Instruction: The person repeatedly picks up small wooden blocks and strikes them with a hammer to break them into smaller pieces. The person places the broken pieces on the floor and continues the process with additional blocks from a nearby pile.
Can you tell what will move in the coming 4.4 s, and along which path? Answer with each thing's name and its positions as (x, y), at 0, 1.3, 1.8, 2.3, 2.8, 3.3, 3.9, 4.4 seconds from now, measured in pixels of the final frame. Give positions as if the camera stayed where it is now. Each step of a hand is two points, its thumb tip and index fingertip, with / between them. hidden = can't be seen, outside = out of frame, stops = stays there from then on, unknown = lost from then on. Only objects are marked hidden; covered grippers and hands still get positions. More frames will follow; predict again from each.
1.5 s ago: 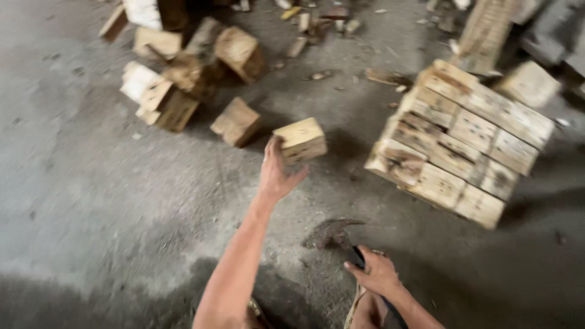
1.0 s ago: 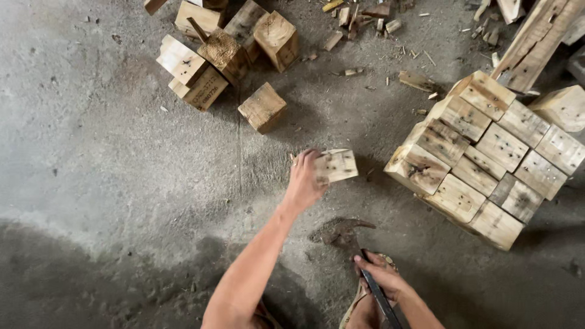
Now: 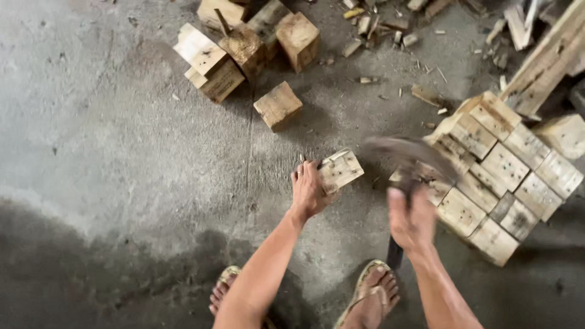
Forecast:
claw hammer with black handle: (406, 187) (445, 235) (409, 211) (385, 189) (360, 260) (394, 273) (394, 273) (349, 259)
pale wooden block with dark nail marks: (340, 171) (338, 171) (340, 172) (346, 169) (351, 168) (436, 232) (426, 209) (404, 202)
left hand: (335, 194)/(318, 163) (336, 193)/(319, 161) (338, 191)/(321, 160) (339, 186)/(322, 157) (333, 176)/(318, 160) (364, 238)/(378, 207) (357, 212)/(368, 182) (306, 160)/(314, 144)
right hand: (403, 196)/(403, 192) (399, 214)/(408, 204) (396, 211)/(406, 211) (373, 185)/(388, 190) (351, 271)/(359, 260) (379, 256)/(383, 241) (382, 234)/(390, 225) (334, 269)/(346, 256)

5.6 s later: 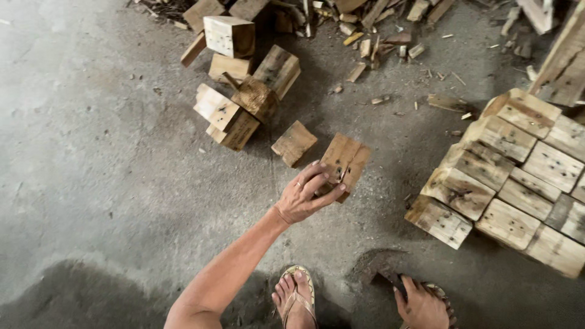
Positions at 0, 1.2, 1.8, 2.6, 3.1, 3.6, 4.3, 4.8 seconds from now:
claw hammer with black handle: (397, 283) (453, 213) (398, 199) (375, 187) (381, 189) (391, 192) (383, 199) (381, 190)
tan wooden block with nail holes: (345, 164) (358, 162) (359, 170) stops
left hand: (328, 189)/(346, 187) (369, 192)/(340, 154) (348, 192)/(344, 149) (350, 190)/(344, 150) (351, 190)/(347, 146) (345, 193)/(344, 151) stops
right hand: (398, 291)/(405, 277) (468, 222)/(485, 208) (414, 207)/(428, 196) (393, 186)/(416, 171) (391, 188)/(412, 173) (400, 191)/(418, 181) (394, 195)/(413, 179) (388, 190)/(400, 179)

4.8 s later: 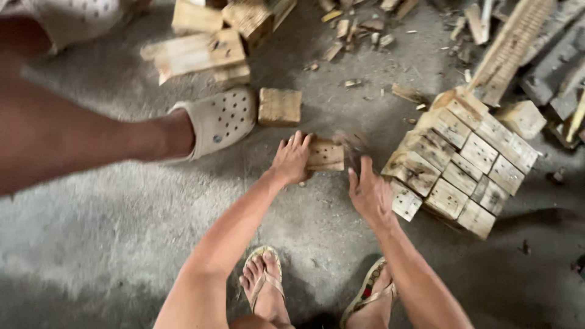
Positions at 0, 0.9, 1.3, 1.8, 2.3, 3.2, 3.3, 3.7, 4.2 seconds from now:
claw hammer with black handle: (355, 166) (414, 179) (364, 177) (346, 278) (359, 278) (359, 278) (359, 278) (359, 278) (338, 268)
tan wooden block with nail holes: (324, 154) (327, 156) (326, 157) (348, 179) (425, 238) (414, 231) (414, 230) (419, 228) (419, 228)
left hand: (311, 173)/(310, 135) (302, 174)/(306, 135) (308, 172)/(307, 132) (323, 166)/(324, 169) (368, 257)/(383, 219) (359, 220)/(350, 187) (360, 219)/(352, 185) (354, 212)/(348, 178) (281, 150)/(283, 123)
right hand: (352, 169)/(363, 160) (398, 183)/(404, 177) (356, 191)/(366, 179) (342, 288)/(343, 275) (399, 282)/(395, 252) (398, 239)/(399, 238) (398, 239)/(400, 238) (399, 255)/(406, 254) (336, 278)/(340, 264)

